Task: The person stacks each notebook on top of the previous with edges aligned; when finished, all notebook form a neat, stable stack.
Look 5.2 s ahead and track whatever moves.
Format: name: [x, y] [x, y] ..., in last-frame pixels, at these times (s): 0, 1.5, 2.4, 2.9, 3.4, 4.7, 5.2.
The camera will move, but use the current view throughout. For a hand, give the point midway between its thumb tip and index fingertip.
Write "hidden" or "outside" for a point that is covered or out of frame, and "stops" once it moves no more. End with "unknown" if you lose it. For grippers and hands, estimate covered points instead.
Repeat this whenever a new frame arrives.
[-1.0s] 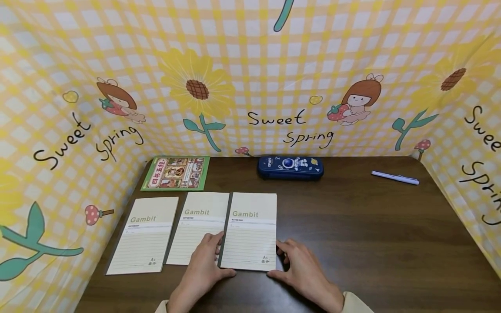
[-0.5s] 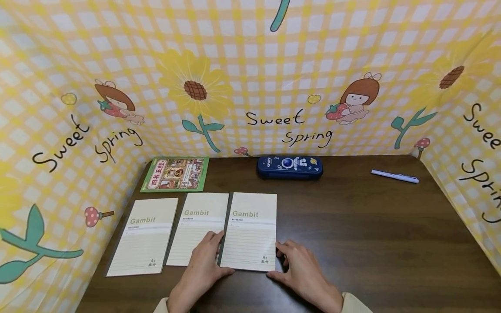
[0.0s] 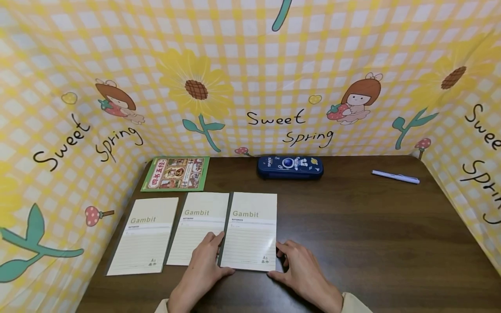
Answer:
cream Gambit notebook: [199, 227] [199, 227] [200, 228] [199, 234] [197, 244] stops
left hand: [223, 250] [215, 241] [195, 251] [194, 256] [192, 266] [160, 262] [157, 265]
right hand: [261, 256] [240, 252] [202, 279] [202, 287] [201, 300] [211, 292] [207, 287]

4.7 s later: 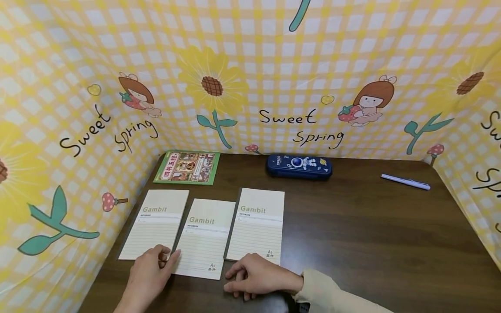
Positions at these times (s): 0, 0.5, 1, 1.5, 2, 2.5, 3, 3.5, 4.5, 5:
cream Gambit notebook: [205, 237] [205, 237] [205, 238] [203, 239] [202, 237] [199, 241] [198, 241] [209, 227] [243, 216] [257, 219]
left hand: [170, 251] [166, 253] [166, 252] [162, 250] [159, 254] [155, 257] [154, 256] [168, 249] [205, 236] [220, 237]
right hand: [217, 281] [214, 277] [215, 277] [209, 277] [205, 271] [203, 272] [204, 269] [218, 253] [254, 239] [269, 243]

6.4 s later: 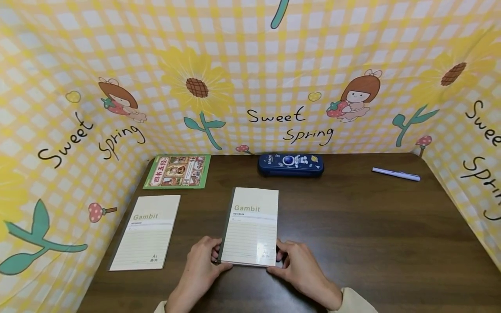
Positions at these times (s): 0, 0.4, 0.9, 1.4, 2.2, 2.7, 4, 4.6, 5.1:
cream Gambit notebook: [146, 231] [146, 231] [146, 231] [146, 231] [146, 231] [146, 231] [148, 231] [154, 232] [160, 230]
left hand: [221, 253] [221, 256] [221, 257] [220, 252] [193, 244] [164, 245] [137, 255] [151, 259] [168, 262]
right hand: [262, 250] [262, 251] [261, 251] [263, 237] [234, 246] [207, 259] [151, 281] [165, 273] [178, 259]

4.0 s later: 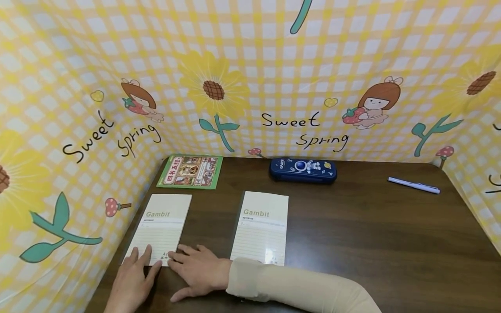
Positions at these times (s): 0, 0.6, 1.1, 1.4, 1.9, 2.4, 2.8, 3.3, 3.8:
cream Gambit notebook: [160, 229] [165, 230] [172, 228] [173, 228] [175, 228] [175, 229] [174, 230] [173, 231] [174, 235]
left hand: [148, 252] [161, 257] [178, 261] [181, 262] [161, 248] [151, 245] [150, 246] [147, 250] [149, 258]
right hand: [161, 278] [174, 271] [188, 258] [191, 251] [190, 236] [194, 230] [195, 228] [193, 229] [194, 233]

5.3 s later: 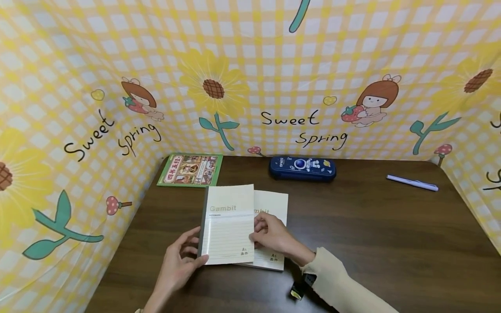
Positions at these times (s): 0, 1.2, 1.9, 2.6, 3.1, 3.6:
cream Gambit notebook: [228, 224] [261, 228] stops
left hand: [197, 241] [230, 239] [233, 244] stops
right hand: [243, 232] [276, 236] [269, 242] [267, 251] [266, 257] [266, 259]

